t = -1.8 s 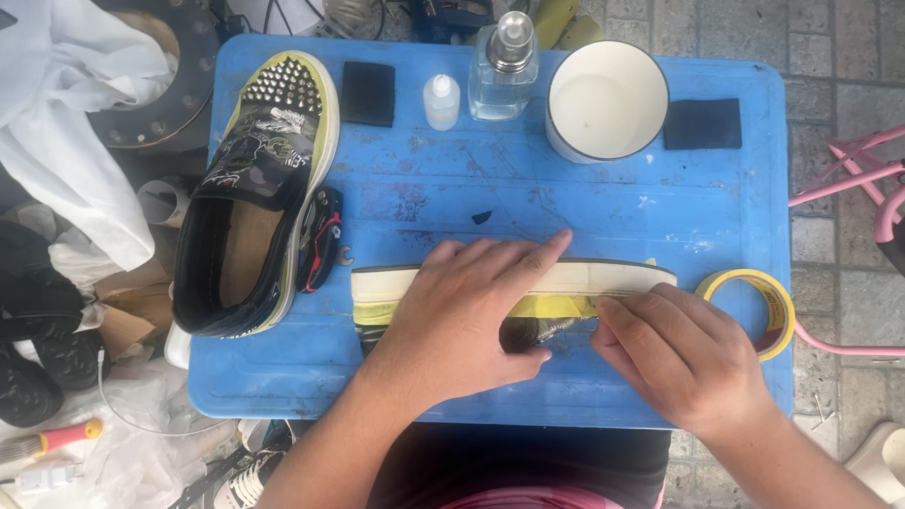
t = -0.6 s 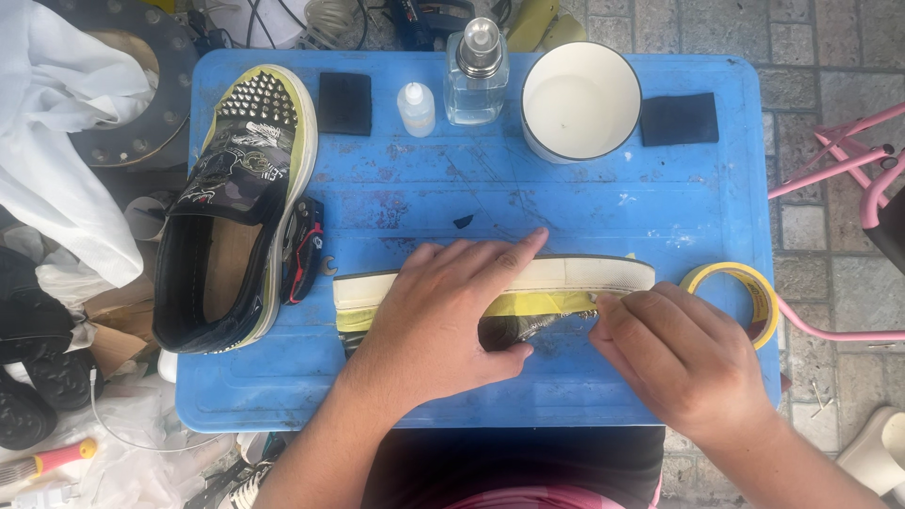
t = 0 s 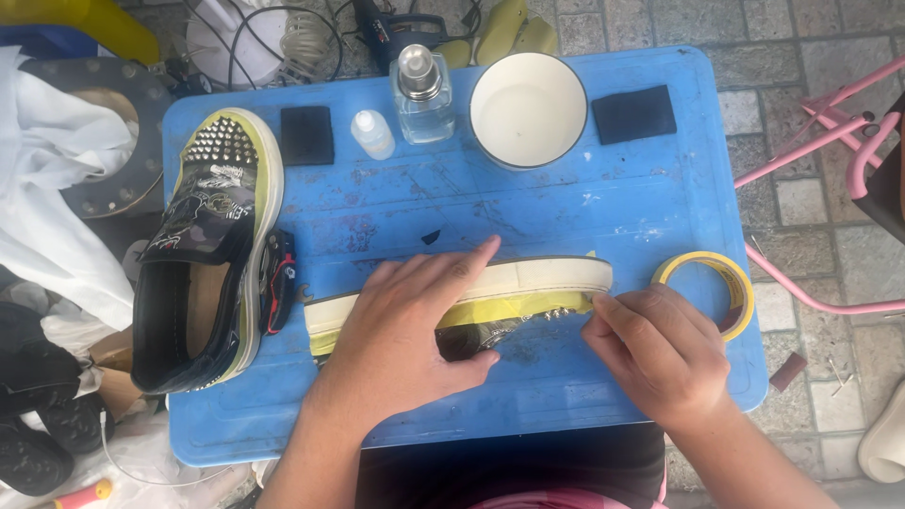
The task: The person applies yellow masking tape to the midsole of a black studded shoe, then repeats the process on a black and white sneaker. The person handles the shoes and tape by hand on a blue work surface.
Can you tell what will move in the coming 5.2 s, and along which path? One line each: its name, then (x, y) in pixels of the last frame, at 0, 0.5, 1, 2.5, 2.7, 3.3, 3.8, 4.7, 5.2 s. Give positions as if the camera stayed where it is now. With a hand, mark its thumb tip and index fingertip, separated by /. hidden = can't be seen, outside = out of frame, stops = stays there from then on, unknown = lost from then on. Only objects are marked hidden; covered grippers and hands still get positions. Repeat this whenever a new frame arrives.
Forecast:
black studded slip-on shoe with yellow tape: (464, 307) (473, 303) (471, 284) (513, 407) (545, 429) (546, 488) (546, 500) stops
left hand: (490, 361)/(496, 238) (495, 357)/(502, 226) (494, 331)/(491, 208) (513, 428)/(478, 347) (554, 481)/(543, 396) (570, 456)/(545, 388) (571, 461)/(548, 392) stops
right hand: (601, 301)/(605, 296) (611, 292)/(625, 299) (607, 279)/(620, 289) (575, 349)/(569, 344) (592, 367)/(590, 359) (582, 443)/(589, 427) (585, 464)/(594, 446) (592, 442)/(609, 432) (600, 447)/(615, 440)

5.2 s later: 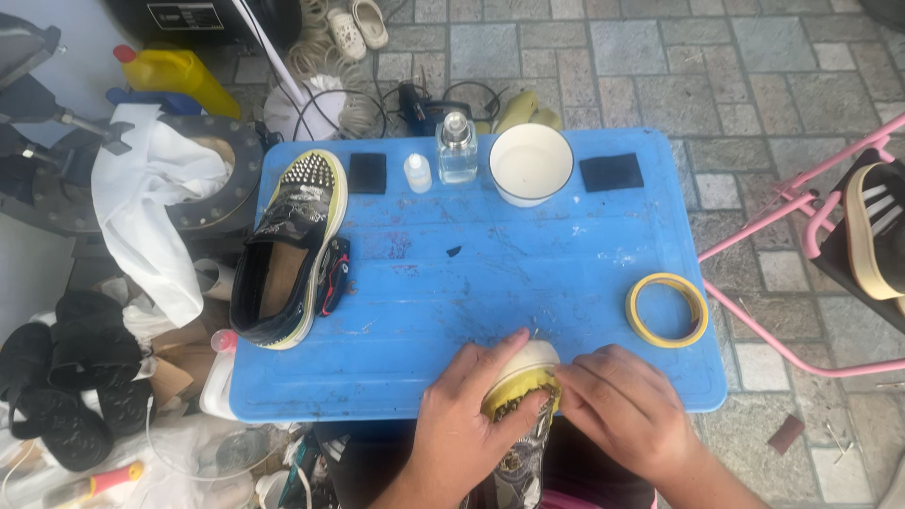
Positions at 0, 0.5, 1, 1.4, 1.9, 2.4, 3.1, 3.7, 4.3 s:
black studded slip-on shoe with yellow tape: (520, 417) (517, 417) (499, 422) (487, 417) stops
left hand: (542, 397)/(521, 333) (539, 402)/(523, 331) (518, 392)/(500, 330) (494, 376)/(477, 320) (491, 376)/(476, 320) (491, 378)/(477, 324) (486, 377)/(472, 322) (488, 374)/(470, 322) (500, 377)/(471, 318)
right hand: (563, 380)/(569, 362) (545, 396)/(547, 364) (543, 381)/(550, 367) (523, 377)/(535, 368) (514, 374)/(524, 365) (515, 378)/(519, 361) (519, 391)/(530, 383) (525, 403)/(536, 396) (524, 411)/(536, 407)

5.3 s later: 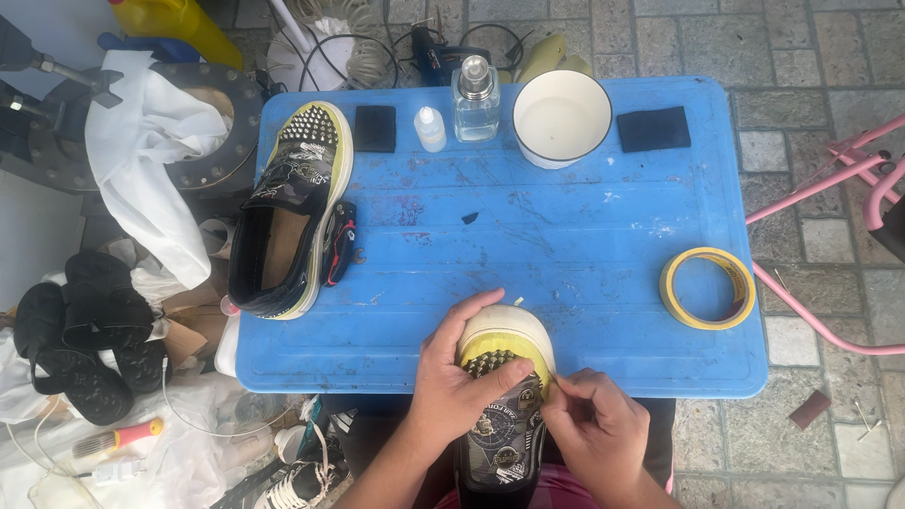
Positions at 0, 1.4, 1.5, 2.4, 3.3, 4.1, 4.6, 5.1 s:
black studded slip-on shoe with yellow tape: (503, 404) (540, 306) (545, 306) (526, 288) (523, 287) (523, 292) stops
left hand: (530, 364)/(503, 295) (468, 335)/(456, 272) (469, 336)/(468, 274) (487, 330)/(466, 263) stops
right hand: (550, 388)/(563, 386) (647, 277)/(658, 275) (617, 294)/(628, 286) (501, 309)/(490, 281) (500, 302)/(495, 279) (502, 308)/(487, 278) (496, 305)/(487, 283) (526, 301)/(519, 274)

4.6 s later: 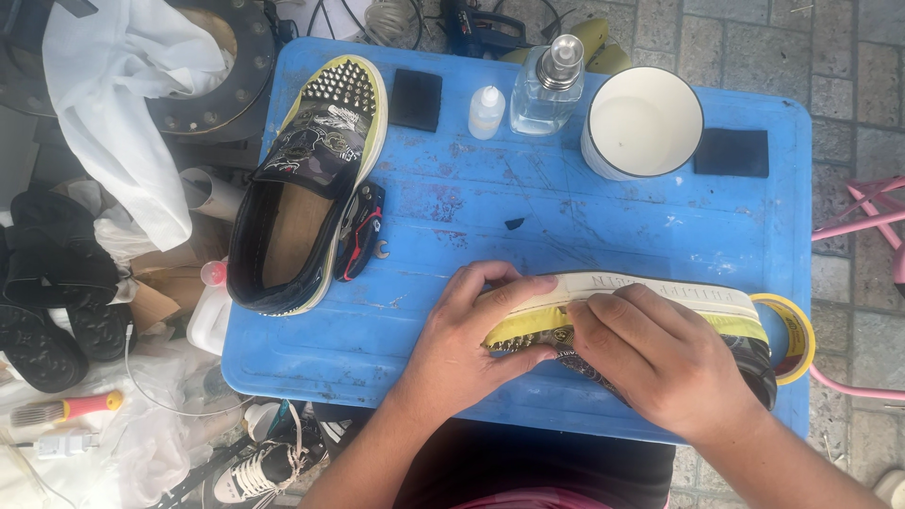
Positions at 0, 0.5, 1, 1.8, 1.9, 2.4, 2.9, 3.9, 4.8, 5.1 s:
black studded slip-on shoe with yellow tape: (618, 325) (619, 329) (636, 343) (661, 338) (661, 336) (656, 336) (659, 339) (662, 339) (672, 348) (672, 348)
left hand: (550, 357)/(550, 281) (552, 355)/(551, 281) (554, 360)/(560, 302) (624, 365)/(649, 301) (624, 366)/(649, 303) (619, 362)/(649, 303) (618, 365)/(647, 306) stops
right hand: (581, 332)/(580, 309) (617, 334)/(624, 306) (707, 327)/(721, 315) (661, 361)/(677, 333) (659, 358)/(678, 333) (651, 364)/(670, 336) (677, 370)/(695, 340) (748, 371)/(766, 346) (776, 368)/(797, 352) (770, 363)/(789, 347)

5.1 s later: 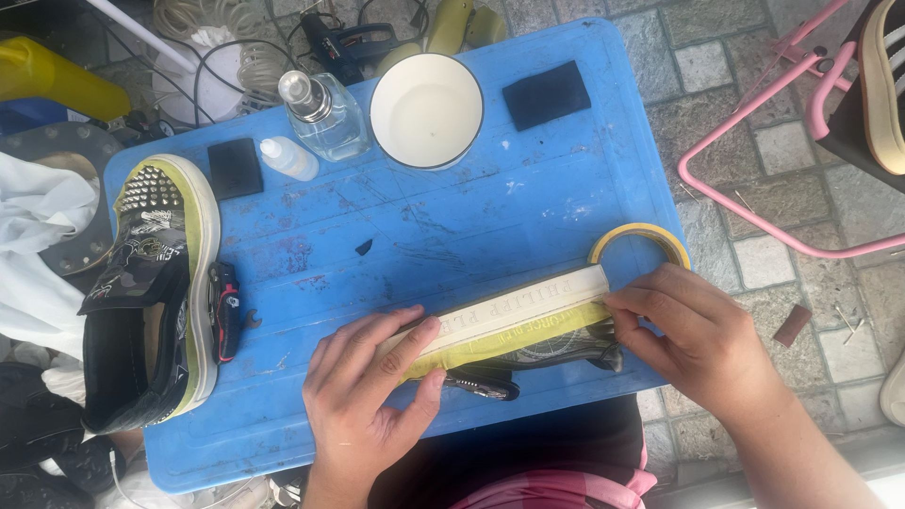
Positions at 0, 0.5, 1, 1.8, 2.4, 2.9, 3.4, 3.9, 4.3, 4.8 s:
black studded slip-on shoe with yellow tape: (492, 339) (493, 341) (509, 336) (508, 486) (546, 471) (550, 472) (557, 472) (550, 467) stops
left hand: (440, 368)/(431, 321) (438, 369)/(431, 321) (535, 387)/(514, 280) outside/(471, 420) (567, 507)/(525, 419) outside/(527, 425) (572, 508)/(529, 425) (560, 508)/(523, 420) outside/(523, 420) outside/(524, 418)
right hand: (614, 314)/(615, 295) (628, 307)/(630, 291) (652, 303)/(664, 296) (555, 417)/(557, 407) (583, 462)/(566, 437) (607, 491)/(574, 447) (599, 464)/(588, 438) (590, 444)/(590, 423) (588, 430)/(594, 420) (602, 440)/(600, 426)

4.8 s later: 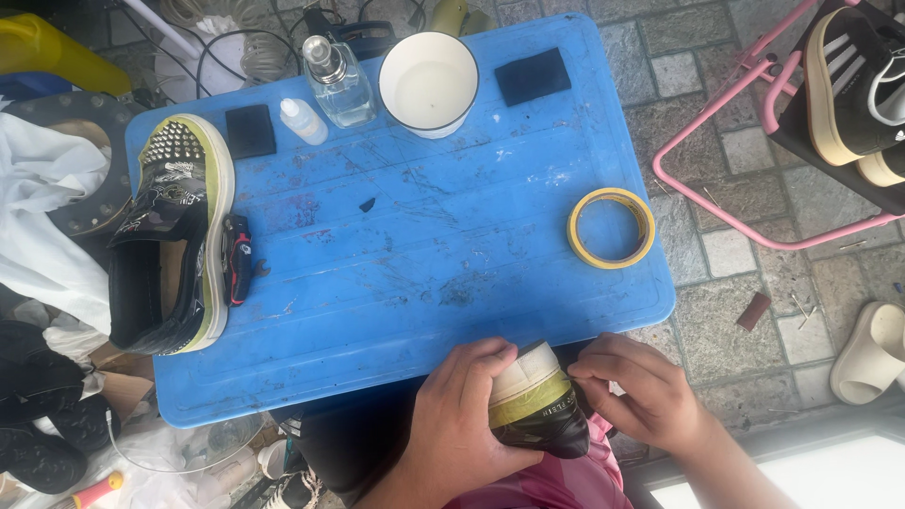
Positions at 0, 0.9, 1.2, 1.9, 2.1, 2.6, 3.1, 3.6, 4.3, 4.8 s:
black studded slip-on shoe with yellow tape: (533, 403) (526, 402) (424, 422) (361, 441) (362, 439) (363, 442) (364, 437) (366, 435) (373, 436) (375, 433)
left hand: (541, 448)/(512, 352) (528, 446)/(507, 347) (435, 467)/(429, 349) (352, 485)/(352, 370) (349, 482)/(352, 367) (348, 487)/(348, 368) (357, 480)/(356, 363) stops
right hand: (583, 379)/(580, 364) (580, 371)/(575, 357) (519, 380)/(520, 368) (402, 415)/(396, 400) (400, 416)/(398, 400) (415, 425)/(417, 409) (408, 415)/(403, 393) (407, 419)/(398, 394) (421, 415)/(416, 396) (428, 412)/(428, 399)

